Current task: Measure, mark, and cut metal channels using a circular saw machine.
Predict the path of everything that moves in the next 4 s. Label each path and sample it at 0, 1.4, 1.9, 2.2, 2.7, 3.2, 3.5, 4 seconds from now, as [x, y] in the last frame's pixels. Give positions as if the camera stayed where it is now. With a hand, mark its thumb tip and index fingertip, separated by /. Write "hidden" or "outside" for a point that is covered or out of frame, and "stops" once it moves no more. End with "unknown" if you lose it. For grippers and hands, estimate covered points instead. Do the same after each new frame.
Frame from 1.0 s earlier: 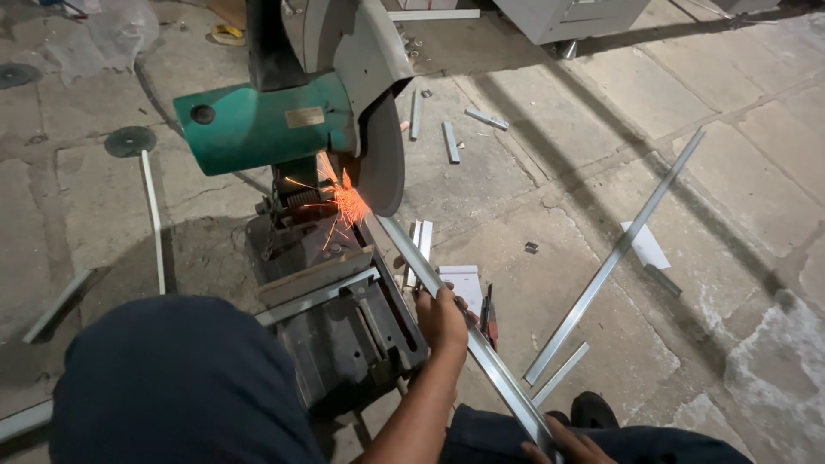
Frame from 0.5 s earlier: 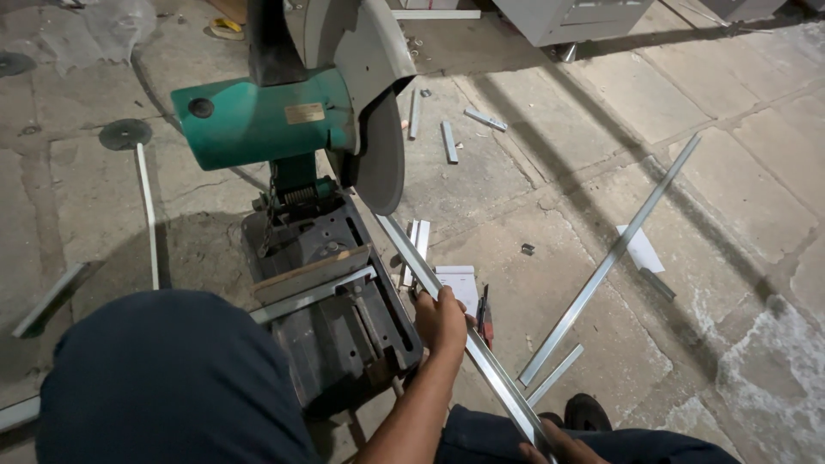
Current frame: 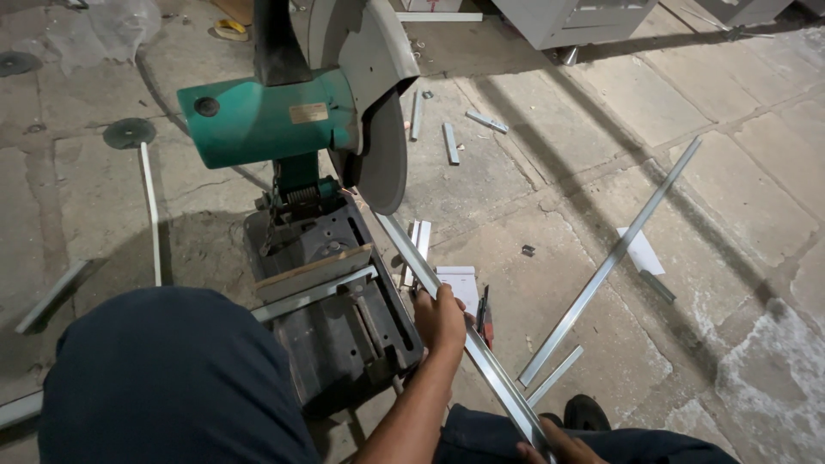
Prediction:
long silver metal channel: [487, 361] [489, 357] [488, 349] [502, 355] [585, 337] [605, 346] stops
left hand: [445, 289]/[453, 298] [444, 283]/[453, 290] [449, 279]/[451, 283] [456, 274]/[457, 282] [536, 273]/[525, 290] [551, 276]/[533, 283] [545, 275]/[529, 280] [535, 284]/[525, 295]

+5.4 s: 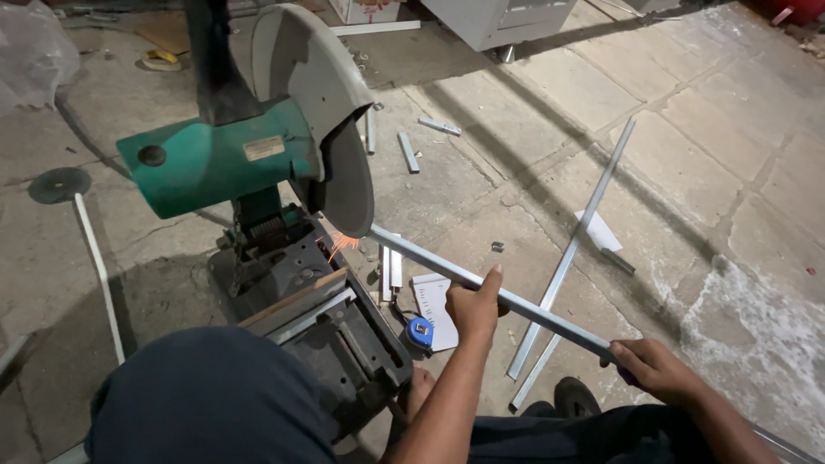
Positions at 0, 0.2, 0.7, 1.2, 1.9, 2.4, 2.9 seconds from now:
long silver metal channel: [570, 331] [569, 331] [574, 324] [581, 317] [589, 315] [627, 305] [652, 282]
left hand: [500, 266]/[489, 284] [495, 273]/[484, 285] [496, 263]/[494, 269] [497, 255]/[490, 276] [501, 250]/[506, 274] [489, 260]/[496, 274] [439, 320]/[441, 329]
right hand: [614, 344]/[608, 366] [613, 347]/[608, 363] [614, 348]/[609, 347] [629, 326]/[628, 352] [635, 318]/[647, 349] [653, 336]/[667, 326] [651, 354]/[659, 367]

